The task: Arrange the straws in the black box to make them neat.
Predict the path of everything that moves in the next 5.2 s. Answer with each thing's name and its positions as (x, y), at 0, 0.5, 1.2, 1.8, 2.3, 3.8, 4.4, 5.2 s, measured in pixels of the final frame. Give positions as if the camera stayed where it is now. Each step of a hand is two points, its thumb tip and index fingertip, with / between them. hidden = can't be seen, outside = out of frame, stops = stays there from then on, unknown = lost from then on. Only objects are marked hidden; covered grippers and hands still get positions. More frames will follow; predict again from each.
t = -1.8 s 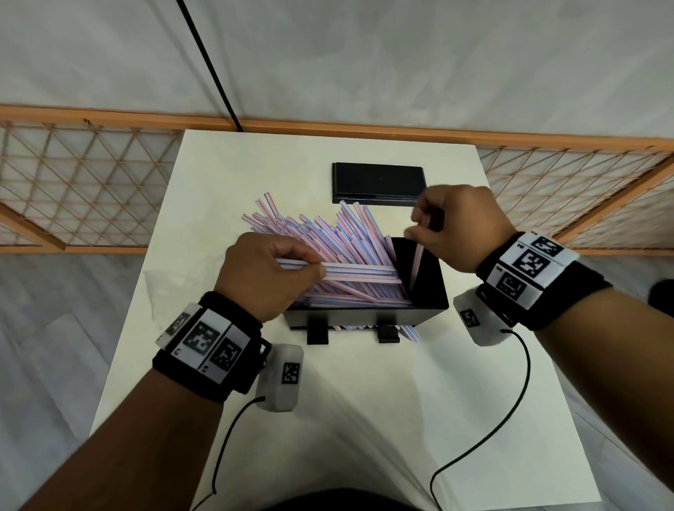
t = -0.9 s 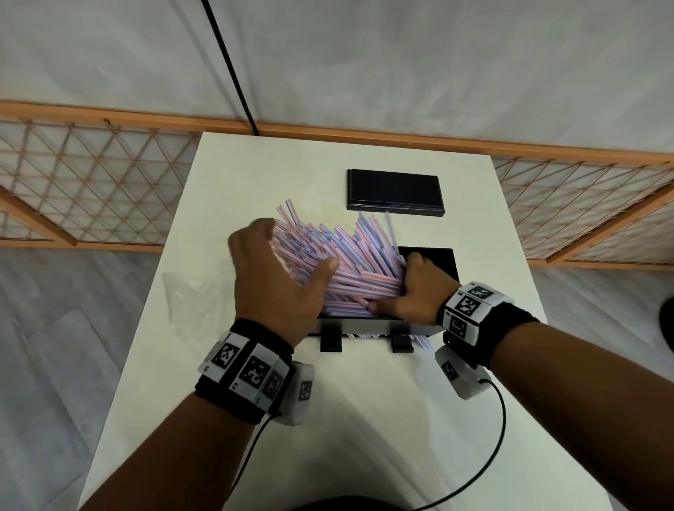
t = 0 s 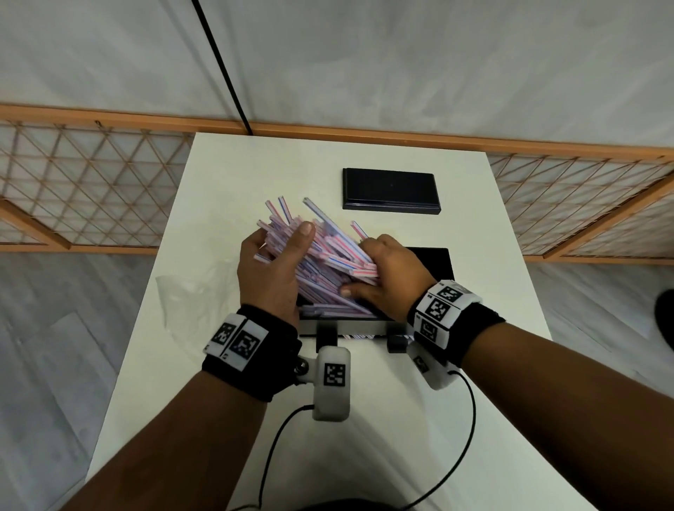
bundle of pink and blue striped straws: (321, 263) (329, 266) (321, 266) (323, 275) (341, 280) (341, 280) (337, 273) (330, 267)
single striped straw: hidden hidden (316, 312) (352, 443) (352, 443) (400, 261) hidden hidden
left hand: (311, 225)/(286, 225) (311, 219)/(292, 214) (293, 233)/(262, 226) (296, 272)/(281, 292) (354, 298)/(340, 304) (254, 214)/(217, 206) (312, 237)/(297, 226) (308, 232)/(283, 217)
right hand: (339, 293)/(352, 259) (348, 298)/(377, 271) (352, 292)/(374, 260) (369, 308)/(397, 281) (375, 353)/(388, 352) (416, 282)/(404, 285) (386, 304)/(401, 283) (362, 292)/(378, 260)

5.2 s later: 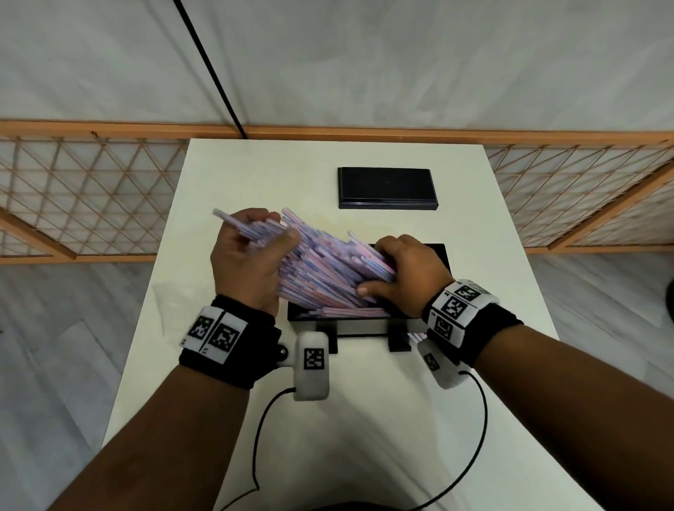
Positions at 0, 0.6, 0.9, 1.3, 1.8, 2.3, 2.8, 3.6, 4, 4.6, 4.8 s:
left hand: (299, 233)/(273, 219) (270, 229)/(285, 226) (278, 237)/(276, 235) (281, 241)/(277, 240) (296, 227)/(281, 237) (294, 230)/(278, 241) (283, 240)/(272, 242) (293, 247)/(296, 293) (289, 247)/(288, 280) (293, 244)/(286, 258) (303, 244)/(286, 247)
right hand: (358, 291)/(373, 258) (360, 317)/(412, 323) (357, 338)/(403, 328) (371, 339)/(383, 316) (343, 329)/(353, 308) (333, 312)/(347, 279) (362, 329)/(380, 315) (318, 329)/(329, 309) (321, 323)/(346, 313) (344, 331)/(355, 318) (332, 337)/(355, 322)

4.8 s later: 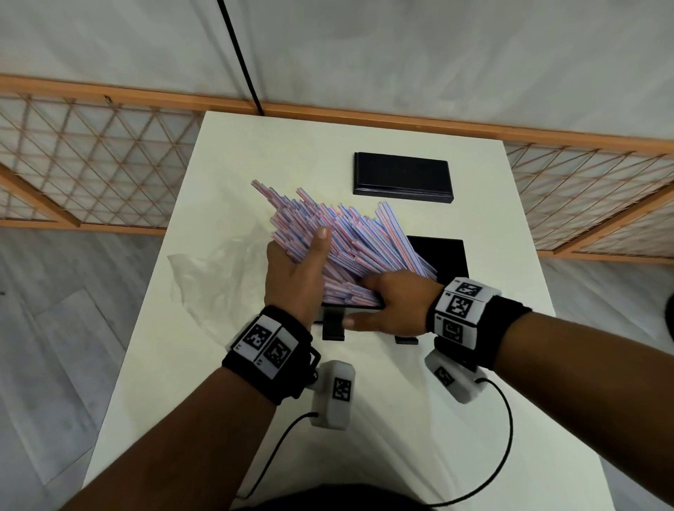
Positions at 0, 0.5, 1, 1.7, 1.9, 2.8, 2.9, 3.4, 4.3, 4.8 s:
left hand: (324, 223)/(304, 227) (304, 224)/(306, 227) (317, 228)/(282, 225) (332, 225)/(308, 236) (332, 229)/(314, 240) (341, 254)/(311, 249) (339, 254)/(313, 245) (340, 258)/(318, 249) (311, 213)/(308, 213) (325, 222)/(308, 213)
right hand: (344, 320)/(366, 308) (325, 319)/(331, 299) (349, 319)/(353, 284) (350, 315)/(363, 308) (338, 321)/(363, 316) (356, 322)/(360, 297) (372, 320)/(387, 302) (372, 321)/(393, 298) (335, 317)/(359, 298) (333, 321)/(353, 303)

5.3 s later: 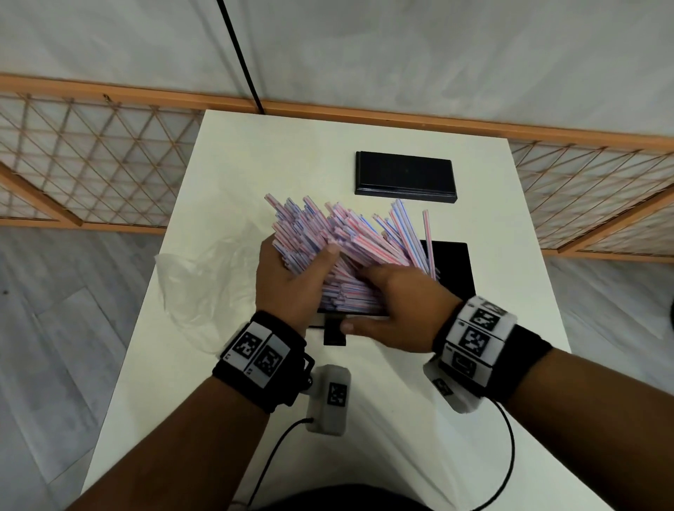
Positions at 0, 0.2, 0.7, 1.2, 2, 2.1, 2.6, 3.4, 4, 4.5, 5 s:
left hand: (334, 243)/(306, 229) (342, 242)/(314, 227) (342, 244)/(315, 229) (335, 227)/(309, 199) (284, 210)/(282, 207) (278, 213)/(296, 210) (297, 236)/(301, 220) (302, 238)/(299, 227) (342, 250)/(310, 228) (349, 238)/(309, 226) (333, 236)/(299, 224)
right hand: (346, 320)/(366, 292) (409, 275)/(438, 277) (399, 267)/(405, 269) (357, 302)/(384, 264) (365, 294)/(396, 262) (370, 302)/(402, 286) (350, 298)/(376, 307) (327, 313)/(340, 299) (346, 325)/(379, 314) (322, 325)/(352, 305) (325, 323)/(348, 299)

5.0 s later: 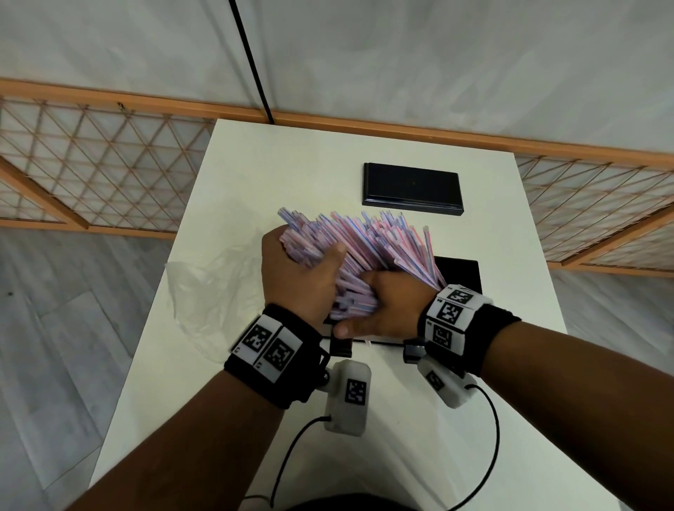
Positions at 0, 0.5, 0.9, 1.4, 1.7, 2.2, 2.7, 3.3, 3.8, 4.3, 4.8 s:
bundle of pink and blue striped straws: (356, 255) (356, 259) (355, 252) (359, 265) (359, 263) (361, 263) (361, 272) (350, 293) (347, 286) (350, 294) (346, 290)
open black box: (395, 302) (395, 302) (395, 302) (395, 302) (395, 302) (395, 302) (393, 307) (385, 328) stops
left hand: (345, 249)/(310, 236) (355, 244)/(327, 235) (349, 250)/(323, 235) (348, 244)/(321, 239) (348, 243)/(326, 242) (345, 250)/(327, 248) (322, 293)/(328, 272) (339, 268)/(322, 285) (327, 266)/(341, 293) (293, 248)/(267, 274) (317, 249)/(313, 303)
right hand: (335, 336)/(357, 311) (339, 343)/(347, 306) (330, 333)/(339, 295) (371, 327)/(398, 322) (352, 319)/(368, 311) (357, 311)/(392, 319) (411, 346)/(422, 347) (370, 340)/(380, 316) (364, 322)/(372, 308) (370, 371)/(394, 343) (351, 335)/(370, 309)

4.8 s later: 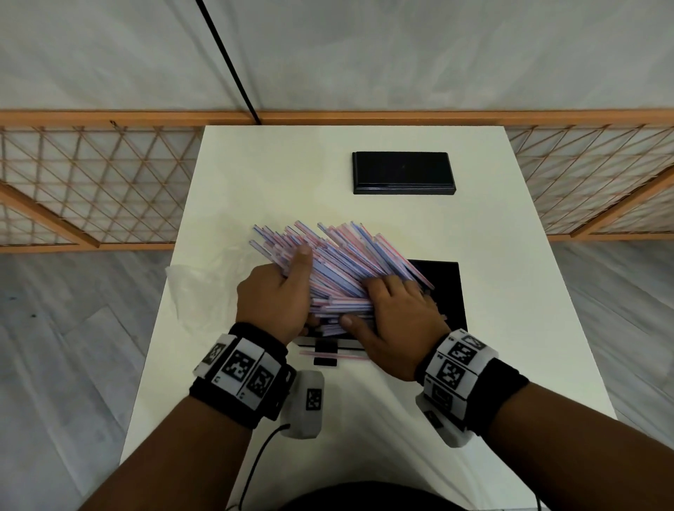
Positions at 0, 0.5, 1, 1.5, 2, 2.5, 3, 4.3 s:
left hand: (301, 236)/(305, 290) (300, 242)/(291, 298) (287, 236)/(291, 278) (301, 241)/(319, 283) (275, 220)/(272, 238) (291, 221)/(280, 222) (289, 230)/(276, 226) (268, 231)/(263, 220)
right hand: (344, 317)/(363, 292) (351, 313)/(367, 295) (350, 317)/(376, 289) (344, 319)/(354, 284) (387, 318)/(398, 286) (353, 315)/(351, 272) (358, 317)/(357, 266) (330, 317)/(352, 247)

